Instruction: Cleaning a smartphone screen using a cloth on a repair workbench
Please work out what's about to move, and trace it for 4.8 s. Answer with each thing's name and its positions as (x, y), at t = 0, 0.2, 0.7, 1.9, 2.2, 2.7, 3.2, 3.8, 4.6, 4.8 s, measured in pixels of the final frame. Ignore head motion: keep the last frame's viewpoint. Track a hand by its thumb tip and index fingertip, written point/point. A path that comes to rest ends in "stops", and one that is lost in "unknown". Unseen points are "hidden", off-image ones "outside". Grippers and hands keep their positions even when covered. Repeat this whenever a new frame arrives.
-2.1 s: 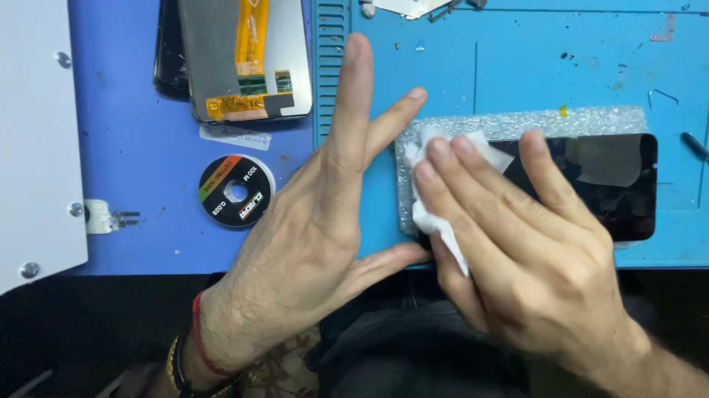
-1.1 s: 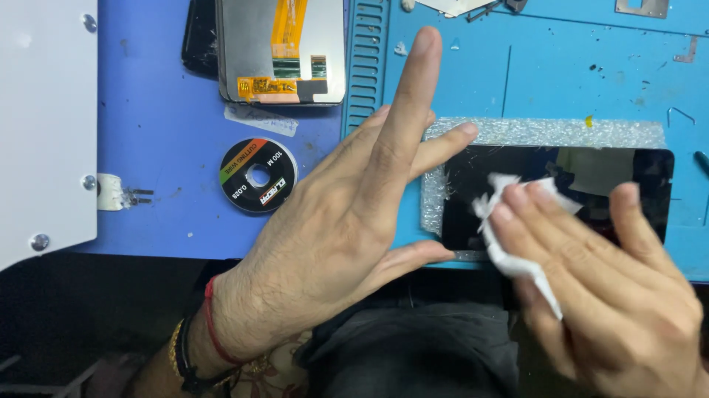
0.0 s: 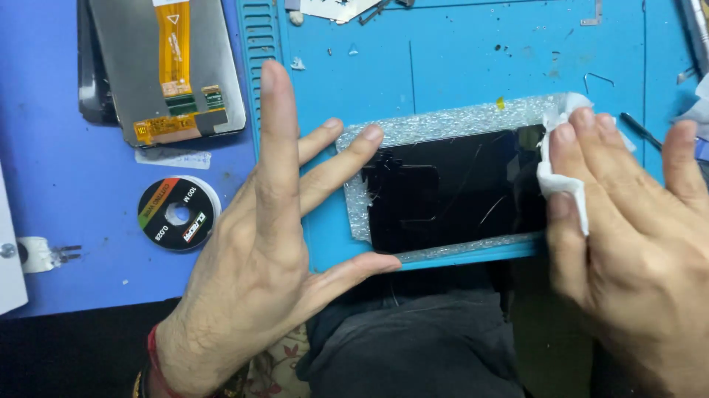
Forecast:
white cleaning cloth: (567, 160) (398, 200) (398, 232) (517, 249) (588, 169) (555, 146) (450, 218) (534, 157) (399, 224) (443, 253)
left hand: (404, 265)/(293, 107) (399, 270)/(281, 103) (399, 322)/(311, 125) (393, 279)/(337, 115) (393, 269)/(336, 111) (393, 276)/(318, 105) (391, 279)/(306, 111) (392, 277)/(313, 115) (386, 274)/(299, 115) (394, 271)/(307, 122)
right hand: (538, 187)/(544, 123) (416, 243)/(402, 176) (411, 283)/(392, 211) (509, 294)/(497, 231) (570, 197)/(578, 140) (523, 187)/(542, 127) (486, 274)/(442, 196) (518, 213)/(507, 151) (433, 279)/(389, 215) (477, 310)/(419, 251)

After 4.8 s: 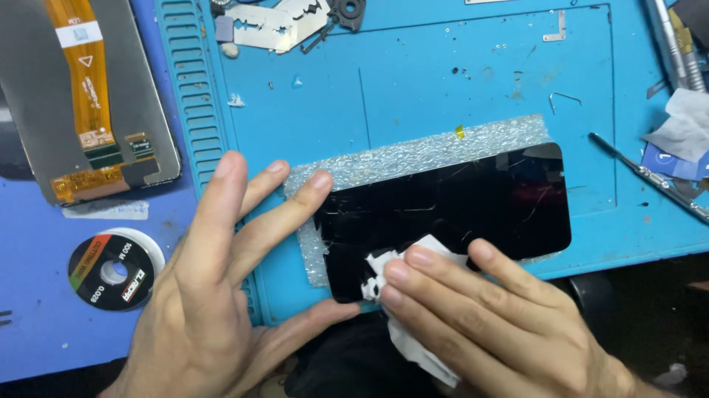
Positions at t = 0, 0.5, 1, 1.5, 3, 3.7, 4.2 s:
white cleaning cloth: (408, 296) (548, 351) (588, 393) outside (573, 143) (559, 139) (555, 139)
left hand: (362, 308)/(233, 173) outside/(302, 298) outside (580, 387)/(601, 355) (434, 275)/(427, 229) (455, 273)/(429, 209) (455, 268)/(416, 194)
right hand: (443, 366)/(384, 292) (545, 369)/(536, 319) outside/(536, 334) (596, 397)/(590, 331) (611, 183)/(551, 170) (581, 190)/(559, 178) (594, 192)/(542, 164)

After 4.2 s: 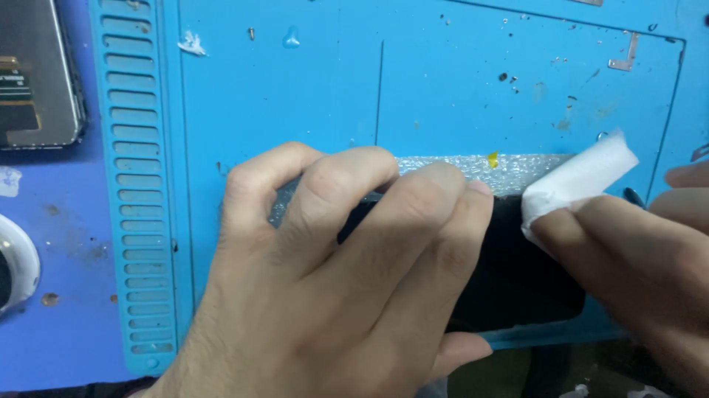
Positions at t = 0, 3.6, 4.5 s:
white cleaning cloth: (574, 184) hidden (429, 336)
metal spatula pry tool: outside outside (699, 234)
left hand: (465, 346)/(433, 239) outside (519, 394)/(469, 285)
right hand: (604, 252)/(552, 208) outside outside/(706, 164)

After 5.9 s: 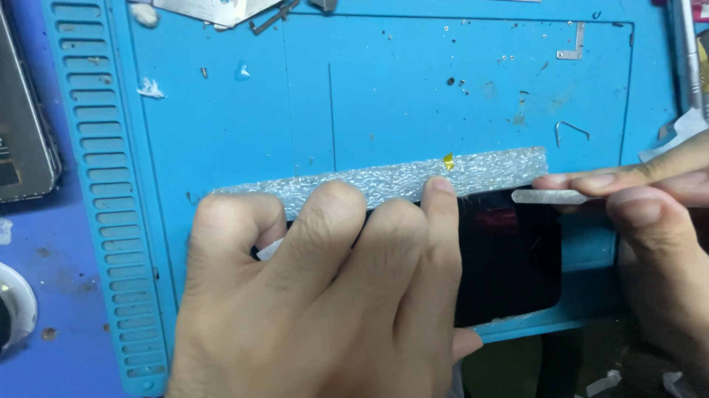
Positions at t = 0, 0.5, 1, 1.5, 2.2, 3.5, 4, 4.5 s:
white cleaning cloth: (269, 249) (271, 251) (272, 248) (274, 249) (283, 249) (280, 250) (274, 252) outside
metal spatula pry tool: (604, 201) (603, 202) (599, 198) (601, 202) (594, 212) (592, 209) (610, 223) (621, 231)
left hand: (499, 355)/(450, 260) (489, 349)/(445, 253) (484, 347)/(445, 248) (477, 346)/(440, 246) (473, 344)/(443, 241) (462, 339)/(443, 233) (462, 330)/(450, 223) outside/(563, 295)
right hand: (636, 186)/(622, 192) (628, 181)/(609, 192) (631, 179)/(622, 190) (625, 187)/(629, 192) (622, 198)/(604, 207) (621, 201)/(604, 208) unknown

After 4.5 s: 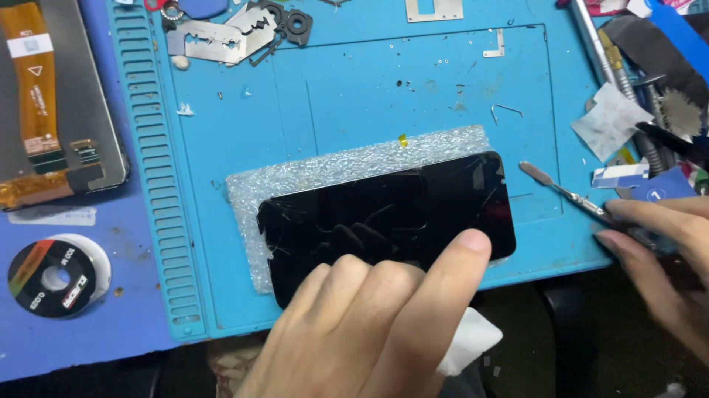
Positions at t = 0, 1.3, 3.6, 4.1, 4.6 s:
white cleaning cloth: (468, 338) (657, 396) hidden hidden (472, 198)
left hand: (481, 334)/(471, 230) outside (400, 281)/(333, 163) (398, 291)/(325, 166) (382, 307)/(315, 169)
right hand: (604, 241)/(610, 199) outside/(589, 358) unknown

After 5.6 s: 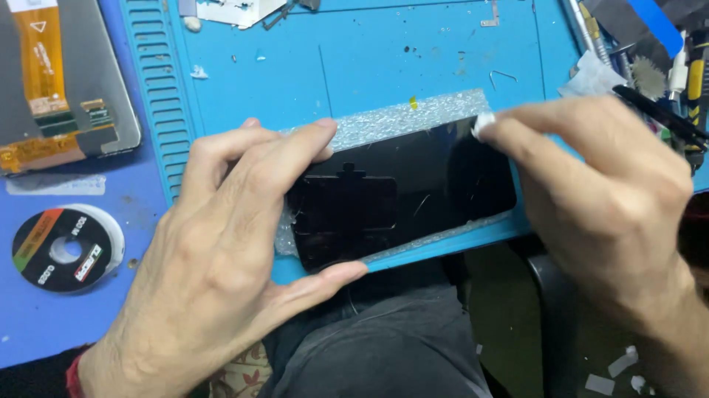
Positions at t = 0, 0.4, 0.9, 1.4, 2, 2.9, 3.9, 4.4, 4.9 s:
white cleaning cloth: (483, 124) (495, 172) (491, 137) (470, 124) (435, 135) hidden hidden hidden hidden
left hand: (365, 265)/(320, 126) (367, 271)/(325, 131) (368, 272)/(328, 134) (368, 263)/(323, 136) (363, 274)/(310, 127) (392, 268)/(248, 98) (373, 298)/(199, 97) (377, 299)/(188, 102) (367, 285)/(203, 96)
right hand: (514, 121)/(489, 125) (526, 118)/(484, 116) (537, 149)/(490, 138) (501, 143)/(468, 126) (453, 151)/(413, 147) (311, 189)/(285, 185) (286, 195)/(265, 187) (245, 208)/(247, 194) (286, 170)/(266, 179)

